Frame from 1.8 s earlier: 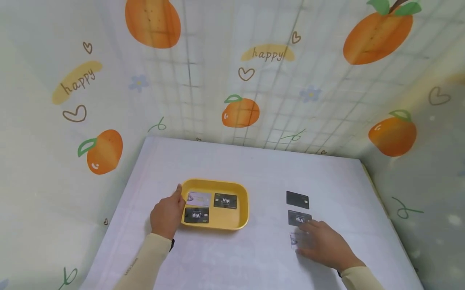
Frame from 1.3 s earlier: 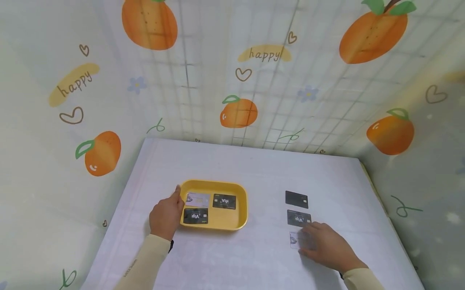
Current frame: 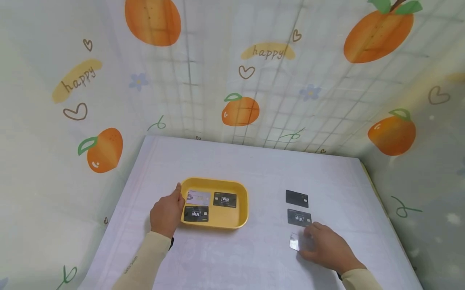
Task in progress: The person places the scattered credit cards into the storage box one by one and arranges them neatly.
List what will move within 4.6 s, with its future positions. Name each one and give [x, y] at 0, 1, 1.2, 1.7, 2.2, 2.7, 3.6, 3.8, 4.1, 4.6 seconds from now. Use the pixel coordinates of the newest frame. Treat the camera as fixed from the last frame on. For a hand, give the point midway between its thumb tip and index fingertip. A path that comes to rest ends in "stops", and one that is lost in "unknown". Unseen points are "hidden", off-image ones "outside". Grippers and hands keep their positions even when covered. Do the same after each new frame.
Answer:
pale lilac card: [302, 242] [272, 211] [253, 206] [227, 202] [223, 212] [224, 214] [222, 217] stops
right hand: [314, 240] [284, 210] [266, 204] [240, 199] [234, 207] [235, 209] [235, 210] [236, 208] [242, 204] [270, 203]

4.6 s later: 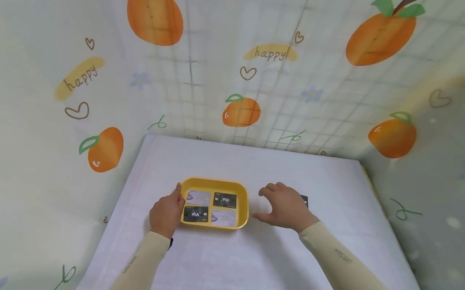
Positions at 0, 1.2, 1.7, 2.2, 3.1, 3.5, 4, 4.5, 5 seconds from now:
black VIP card: hidden [300, 219] [300, 220] [300, 220] [299, 221] [300, 222] [293, 214] [276, 195] [238, 189]
right hand: [271, 204] [313, 218] [312, 218] [312, 218] [311, 218] [312, 218] [306, 210] [289, 193] [252, 189]

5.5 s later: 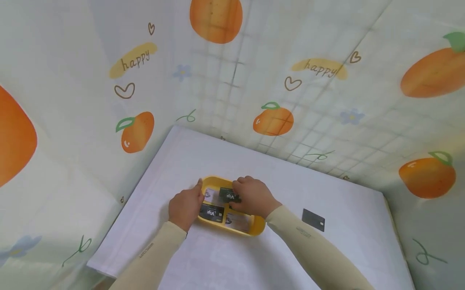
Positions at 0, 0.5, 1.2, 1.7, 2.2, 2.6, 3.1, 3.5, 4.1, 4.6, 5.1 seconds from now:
yellow storage tray: [232, 207] [231, 207] [232, 207] [232, 207] [233, 207] [233, 207] [234, 208] [247, 216] [270, 229] stops
black VIP card: [231, 196] [218, 198] [213, 201] [213, 201] [215, 204] stops
plain black card: [313, 220] [313, 220] [313, 220] [313, 220] [313, 220] [313, 220] [315, 217] [316, 219] [318, 223] [323, 222] [300, 220]
left hand: [219, 185] [218, 183] [218, 184] [218, 185] [220, 187] [220, 188] [222, 190] [233, 197] [253, 208] stops
right hand: [249, 198] [234, 197] [228, 198] [231, 197] [277, 183] [324, 200] [325, 213] [328, 217] [331, 221] [337, 224] [316, 225]

